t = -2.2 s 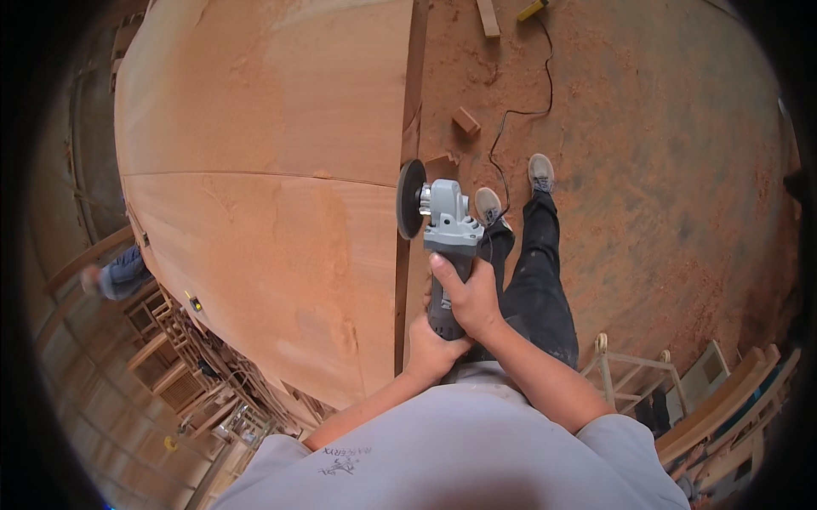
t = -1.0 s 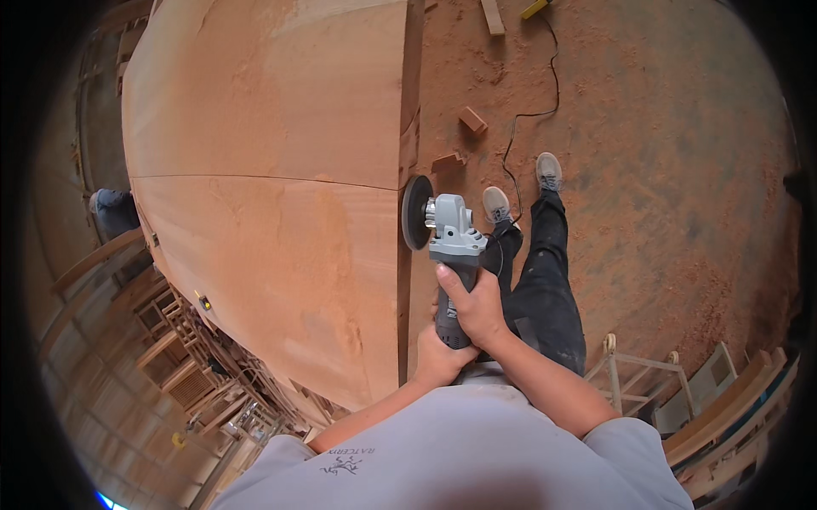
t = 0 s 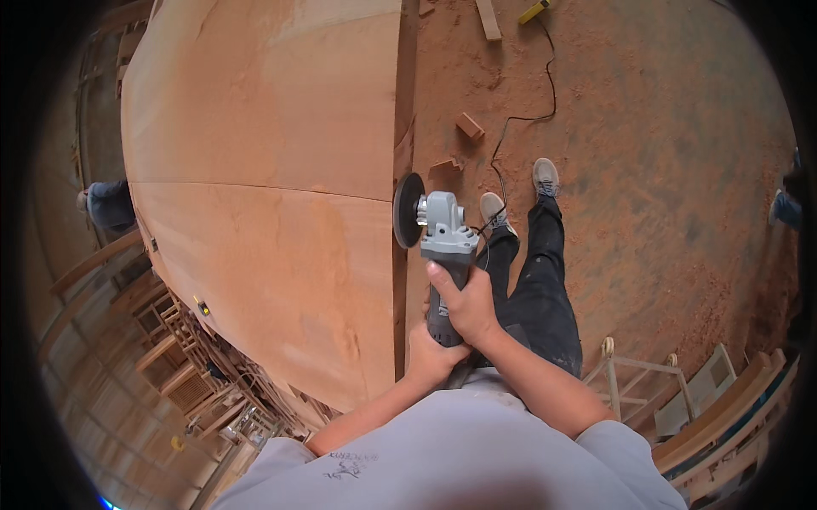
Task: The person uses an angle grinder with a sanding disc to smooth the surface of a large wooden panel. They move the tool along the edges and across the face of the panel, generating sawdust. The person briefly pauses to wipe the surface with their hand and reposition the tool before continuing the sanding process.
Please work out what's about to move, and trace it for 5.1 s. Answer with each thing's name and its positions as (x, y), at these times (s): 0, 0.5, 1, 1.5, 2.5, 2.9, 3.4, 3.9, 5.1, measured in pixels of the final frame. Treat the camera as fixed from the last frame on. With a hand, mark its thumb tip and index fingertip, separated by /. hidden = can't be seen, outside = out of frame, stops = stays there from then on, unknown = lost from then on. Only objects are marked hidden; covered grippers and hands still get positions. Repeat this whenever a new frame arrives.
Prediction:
grey angle grinder with sanding disc: (447, 252) (459, 255) (447, 248) (449, 239) (450, 243) (450, 238) (453, 213) (452, 214) (450, 250)
left hand: (469, 341)/(462, 329) (476, 344)/(466, 328) (471, 340)/(459, 323) (472, 335)/(464, 323) (477, 334)/(466, 322) (475, 332)/(467, 318) (477, 318)/(470, 303) (479, 312)/(468, 302) (477, 340)/(469, 328)
right hand: (428, 263)/(433, 274) (439, 265)/(441, 274) (428, 263)/(434, 274) (430, 253)/(434, 267) (433, 252)/(436, 265) (433, 248)/(439, 260) (435, 228)/(440, 247) (435, 223)/(440, 240) (433, 260)/(438, 272)

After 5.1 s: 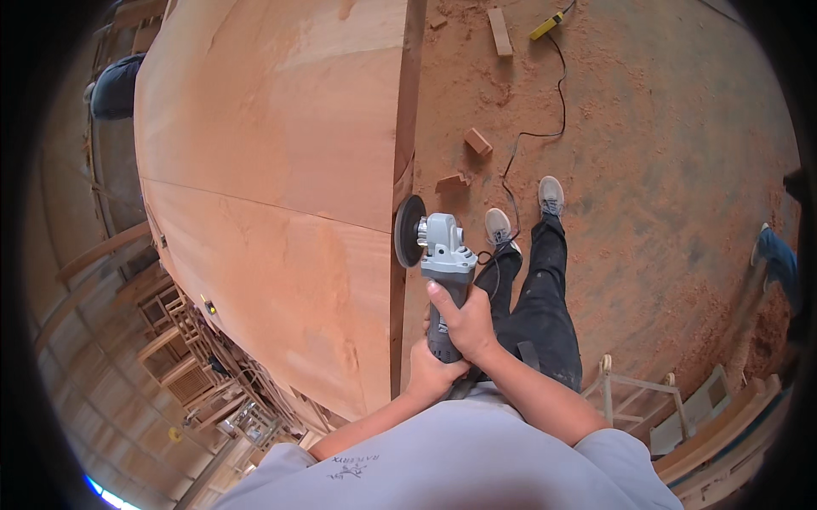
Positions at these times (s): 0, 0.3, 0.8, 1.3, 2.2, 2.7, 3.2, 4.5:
grey angle grinder with sanding disc: (447, 273) (449, 256) (446, 261) (449, 251) (449, 240) (447, 251) (449, 233) (450, 260)
left hand: (469, 358)/(462, 347) (469, 351)/(461, 336) (471, 348)/(461, 338) (471, 347)/(466, 337) (473, 339)/(463, 332) (471, 342)/(465, 333) (471, 332)/(465, 322) (472, 352)/(465, 339)
right hand: (429, 284)/(434, 294) (427, 274)/(434, 283) (427, 272)/(433, 286) (429, 268)/(436, 278) (430, 260)/(434, 276) (430, 261)/(434, 275) (433, 246)/(434, 265) (431, 273)/(436, 283)

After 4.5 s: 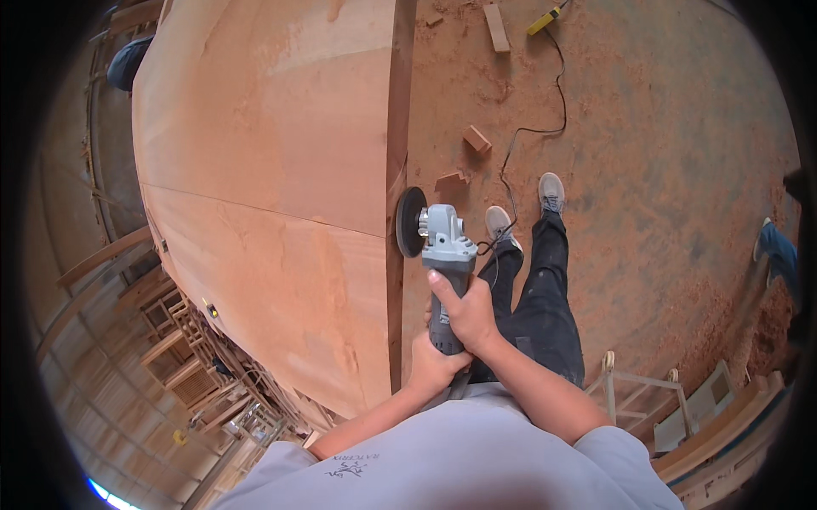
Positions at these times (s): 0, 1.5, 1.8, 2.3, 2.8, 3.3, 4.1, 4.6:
grey angle grinder with sanding disc: (448, 261) (444, 270) (447, 259) (445, 264) (448, 253) (447, 254) (450, 244) (449, 236)
left hand: (472, 354)/(465, 340) (470, 359)/(463, 346) (473, 352)/(466, 341) (473, 352)/(467, 343) (475, 347)/(470, 341) (476, 347)/(470, 339) (477, 340)/(470, 330) (473, 335)/(466, 325)
right hand: (429, 275)/(435, 285) (425, 284)/(432, 294) (425, 279)/(432, 290) (427, 277)/(432, 289) (429, 271)/(434, 285) (430, 268)/(436, 279) (431, 258)/(436, 275) (431, 250)/(434, 269)

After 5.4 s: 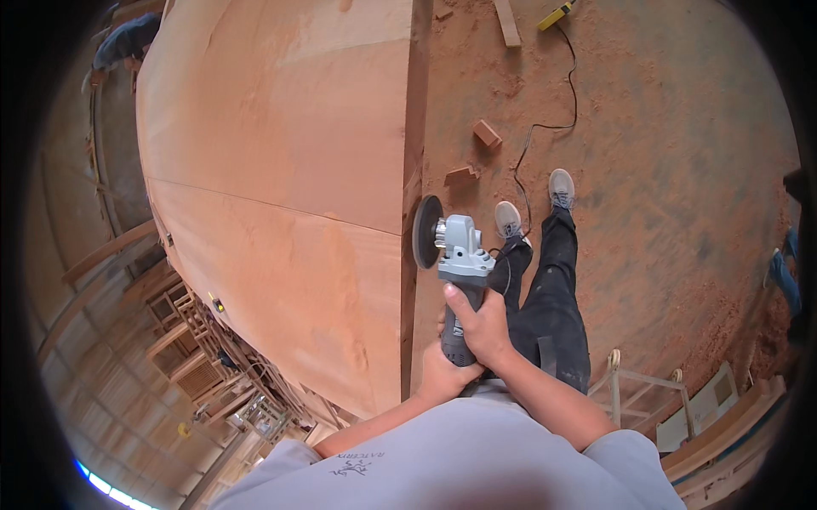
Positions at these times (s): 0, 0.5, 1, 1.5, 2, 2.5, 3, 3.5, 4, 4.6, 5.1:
grey angle grinder with sanding disc: (463, 275) (462, 282) (458, 281) (469, 283) (460, 283) (460, 267) (460, 270) (455, 280) (458, 247) (457, 261) (460, 247)
left hand: (485, 363)/(475, 350) (481, 367)/(470, 351) (477, 364)/(467, 349) (481, 367)/(470, 349) (480, 367)/(470, 352) (478, 355)/(468, 337) (481, 358)/(471, 343) (477, 362)/(467, 346) (477, 346)/(469, 334) (481, 353)/(474, 342) (484, 345)/(475, 332)
right hand: (445, 289)/(448, 296) (443, 297)/(447, 302) (439, 295)/(444, 301) (449, 295)/(449, 302) (440, 298)/(444, 301) (440, 282)/(444, 290) (440, 286)/(445, 291) (436, 293)/(441, 297) (436, 269)/(441, 281) (437, 277)/(438, 288) (441, 261)/(446, 274)

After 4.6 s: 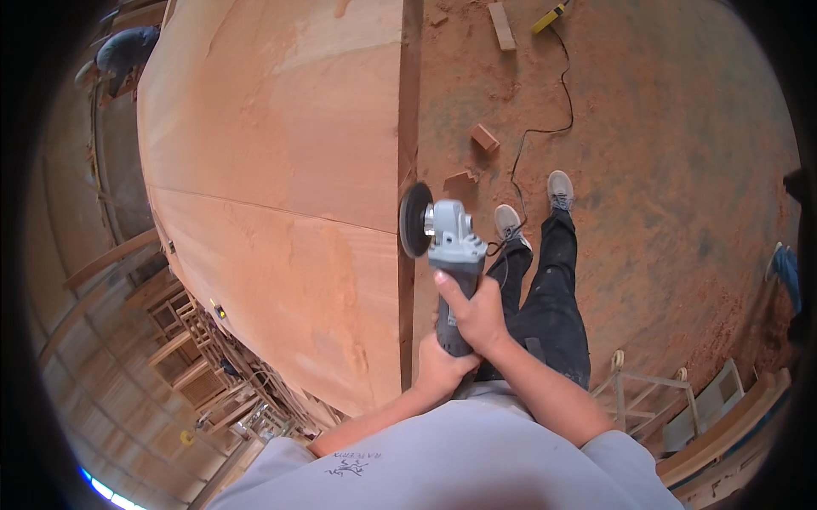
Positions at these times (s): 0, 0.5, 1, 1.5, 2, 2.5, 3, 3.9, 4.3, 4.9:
grey angle grinder with sanding disc: (456, 261) (458, 246) (457, 252) (460, 229) (460, 268) (459, 263) (458, 267) (452, 267) (451, 271) (453, 252)
left hand: (482, 353)/(474, 342) (484, 345)/(475, 332) (485, 346)/(477, 335) (483, 333)/(476, 322) (486, 357)/(477, 344) (481, 352)/(471, 338) (480, 357)/(473, 343) (480, 355)/(468, 336) (478, 353)/(470, 336) (477, 348)/(468, 330)
right hand: (436, 276)/(437, 288) (439, 260)/(444, 274) (439, 265)/(443, 277) (442, 244)/(443, 261) (442, 281)/(446, 293) (437, 278)/(443, 287) (437, 280)/(443, 289) (431, 285)/(435, 284) (431, 285)/(434, 282) (431, 270)/(440, 271)

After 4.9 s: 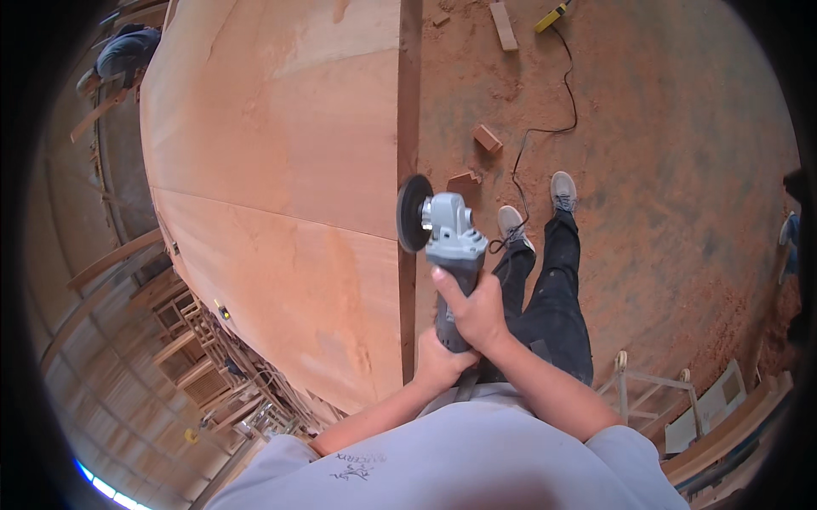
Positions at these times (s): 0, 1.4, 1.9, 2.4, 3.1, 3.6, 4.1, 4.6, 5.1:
grey angle grinder with sanding disc: (454, 256) (456, 241) (482, 286) (461, 284) (475, 285) (478, 282) (472, 286) (465, 268) (467, 252)
left hand: (479, 351)/(470, 334) (481, 338)/(471, 322) (494, 368)/(482, 349) (483, 368)/(474, 355) (489, 369)/(478, 356) (491, 365)/(479, 351) (484, 370)/(477, 355) (485, 357)/(472, 342) (482, 349)/(471, 330)
right hand: (432, 275)/(442, 275) (436, 257)/(440, 270) (463, 297)/(464, 301) (442, 301)/(447, 306) (454, 299)/(456, 307) (453, 298)/(456, 310) (446, 301)/(449, 302) (441, 283)/(446, 297) (440, 270)/(445, 280)

